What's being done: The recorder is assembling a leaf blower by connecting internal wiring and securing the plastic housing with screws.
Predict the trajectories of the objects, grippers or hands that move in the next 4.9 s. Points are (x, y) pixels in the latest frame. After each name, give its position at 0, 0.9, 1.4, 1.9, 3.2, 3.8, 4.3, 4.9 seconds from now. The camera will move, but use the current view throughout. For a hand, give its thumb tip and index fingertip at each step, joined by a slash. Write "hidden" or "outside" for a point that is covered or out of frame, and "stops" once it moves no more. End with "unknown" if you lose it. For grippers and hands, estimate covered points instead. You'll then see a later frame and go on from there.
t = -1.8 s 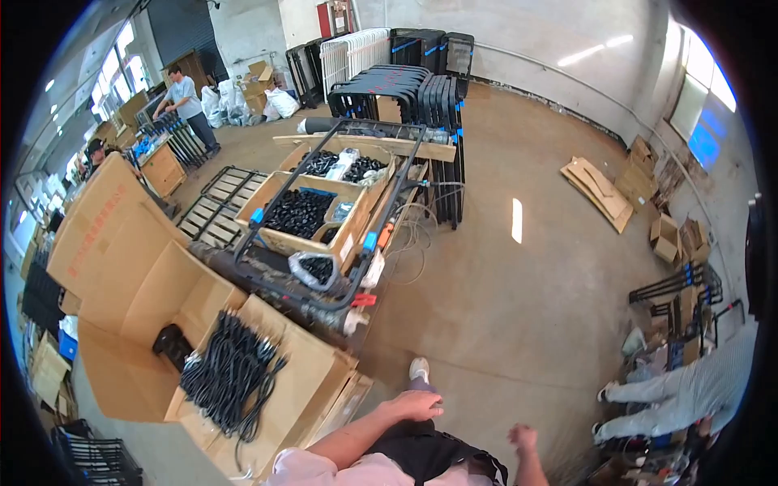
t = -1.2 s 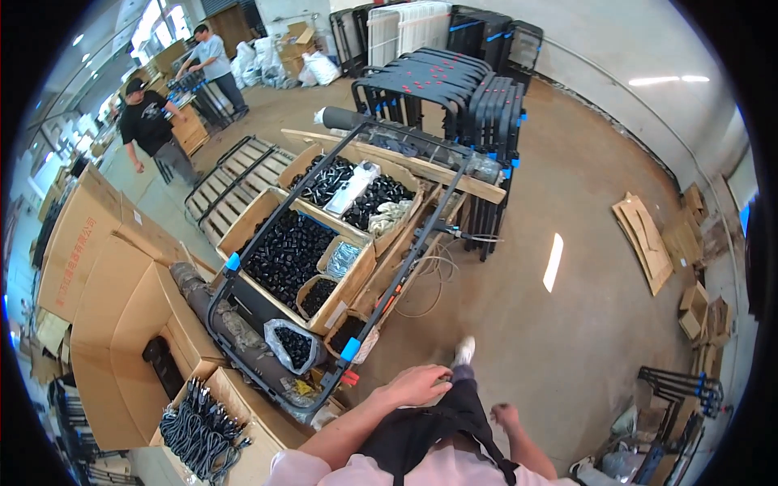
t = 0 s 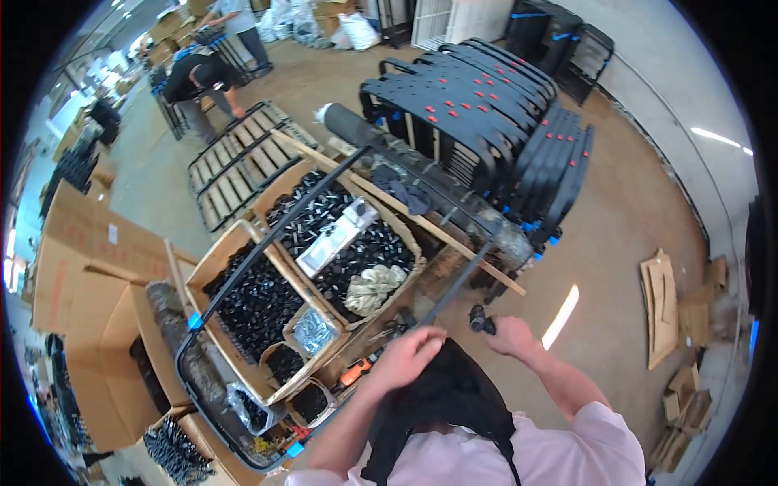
black pneumatic drill: (481, 321) (552, 209) (549, 211) (541, 214) (366, 97) (361, 99) (362, 101) (320, 117)
left hand: (438, 344)/(441, 335) (532, 199)/(530, 203) (532, 206)/(530, 212) (538, 211)/(536, 217) (364, 92)/(372, 102) (361, 96)/(369, 106) (364, 96)/(373, 104) (331, 103)/(339, 111)
right hand: (489, 335)/(497, 331) (524, 233)/(543, 250) (522, 238)/(533, 242) (525, 249)/(528, 250) (374, 121)/(381, 125) (370, 126)/(380, 132) (376, 129)/(376, 129) (339, 136)/(345, 136)

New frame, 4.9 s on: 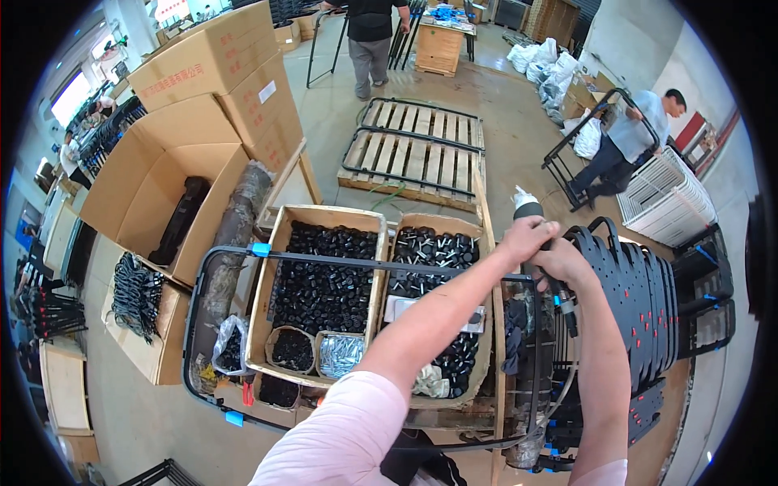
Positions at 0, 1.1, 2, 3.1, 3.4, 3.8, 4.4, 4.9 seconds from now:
black pneumatic drill: (546, 245) (408, 234) (408, 236) (381, 459) (378, 461) stops
left hand: (556, 226)/(552, 236) (413, 210)/(417, 221) (414, 213)/(421, 223) (390, 449)/(398, 445) (388, 454)/(395, 449) (382, 465)/(387, 459) stops
right hand: (533, 259)/(535, 264) (399, 249)/(412, 265) (401, 260)/(404, 261) (375, 476)/(397, 472) (371, 480)/(393, 473) (372, 479)/(392, 470) (369, 481)/(385, 461) (373, 480)/(388, 467)

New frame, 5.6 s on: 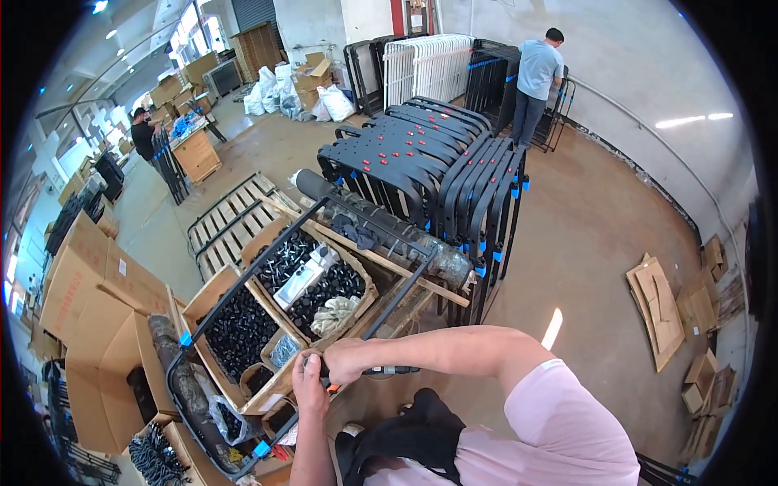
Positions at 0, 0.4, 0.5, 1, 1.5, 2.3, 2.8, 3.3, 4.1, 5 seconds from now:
black pneumatic drill: (326, 369) (315, 373) (326, 361) (251, 380) (223, 381) (221, 375) (218, 374) (214, 373) (223, 370) (223, 367)
left hand: (314, 356)/(319, 355) (308, 354)/(313, 351) (316, 345)/(318, 342) (233, 374)/(245, 373) (215, 373)/(229, 385) (215, 368)/(222, 380) (214, 365)/(217, 378) (217, 367)/(218, 383) (223, 365)/(222, 378) (223, 361)/(219, 374)
right hand: (345, 379)/(349, 374) (334, 379)/(338, 374) (335, 375)/(339, 366) (271, 388)/(252, 364) (239, 390)/(222, 371) (234, 391)/(220, 364) (230, 387)/(218, 368) (234, 390)/(222, 374) (243, 384)/(230, 365) (243, 381)/(228, 360)

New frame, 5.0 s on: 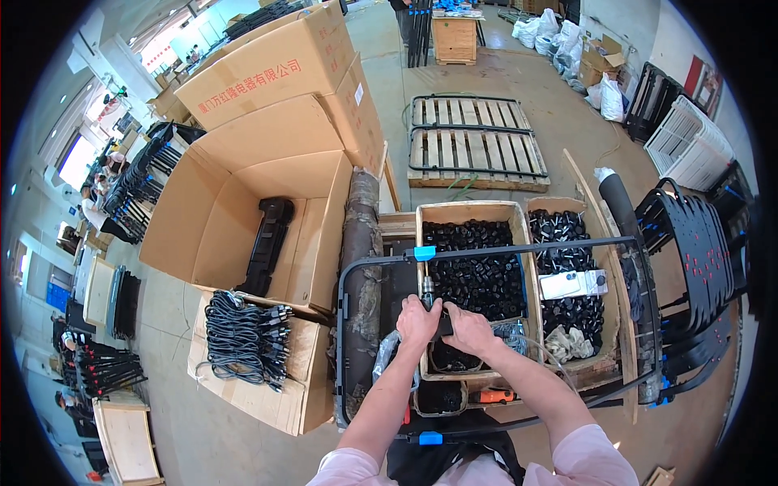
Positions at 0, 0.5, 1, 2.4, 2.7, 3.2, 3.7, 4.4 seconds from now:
black pneumatic drill: (433, 306) (433, 302) (434, 302) (458, 440) (437, 465) (434, 461) stops
left hand: (439, 301)/(417, 305) (439, 296)/(418, 300) (440, 295)/(418, 298) (465, 442)/(460, 439) (442, 461)/(442, 463) (436, 451)/(435, 455) (438, 445)/(433, 449) (437, 445)/(433, 447)
right hand: (446, 339)/(450, 307) (446, 334)/(449, 299) (445, 333)/(445, 310) (469, 473)/(472, 452) outside/(454, 471) (443, 484)/(449, 460) (444, 480)/(453, 454) (445, 481)/(446, 468)

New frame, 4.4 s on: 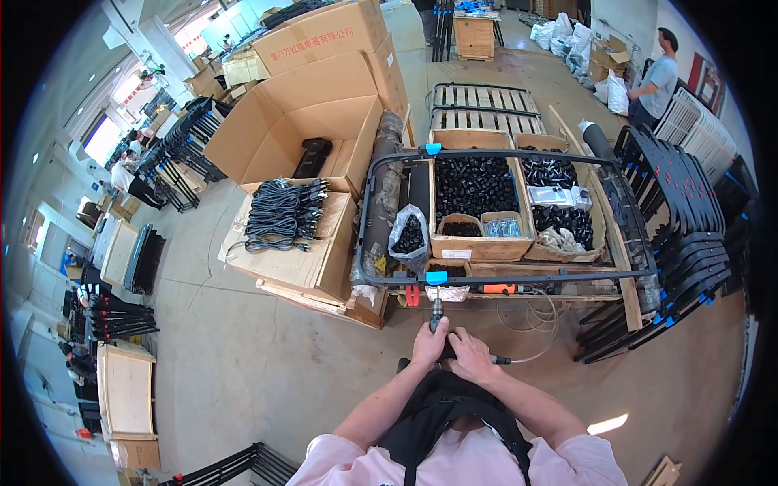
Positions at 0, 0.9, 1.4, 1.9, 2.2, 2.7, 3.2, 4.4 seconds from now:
black pneumatic drill: (440, 333) (425, 334) (422, 334) (422, 329) (423, 329) (421, 333) (460, 359) (570, 305)
left hand: (443, 319)/(438, 331) (427, 324)/(426, 336) (425, 322)/(421, 333) (426, 316)/(417, 327) (425, 315)/(415, 324) (425, 323)/(420, 333) (459, 346)/(447, 352) (546, 257)/(539, 257)
right hand: (450, 361)/(452, 342) (436, 365)/(441, 339) (431, 364)/(438, 334) (432, 357)/(440, 322) (430, 355)/(433, 336) (429, 363)/(433, 343) (468, 376)/(477, 354) (575, 313)/(580, 304)

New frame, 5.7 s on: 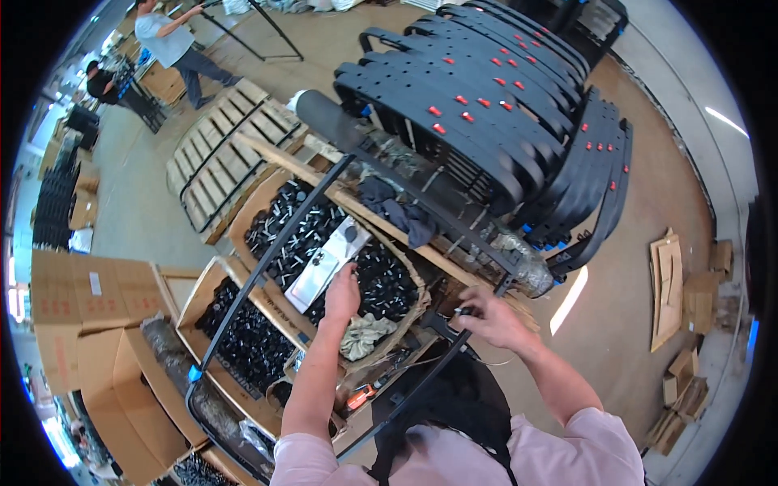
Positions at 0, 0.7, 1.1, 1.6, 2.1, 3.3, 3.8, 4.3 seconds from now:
black screw-in foot: (467, 311) (511, 280) (506, 276) (511, 281) (508, 280) hidden hidden hidden
black screw-in foot: (354, 271) (352, 225) (331, 158) (350, 155) (341, 154) (346, 154) stops
left hand: (354, 277)/(353, 271) (353, 230)/(354, 218) (341, 161)/(335, 147) (346, 160)/(352, 144) (343, 157)/(345, 145) (355, 152)/(353, 143) (351, 156)/(351, 140) (361, 158)/(346, 135)
right hand: (466, 318)/(461, 302) (511, 290)/(516, 276) (509, 282)/(516, 276) (508, 290)/(514, 273) (503, 287)/(518, 276) (528, 292)/(533, 281) (529, 300)/(533, 299) (514, 294)/(525, 282)

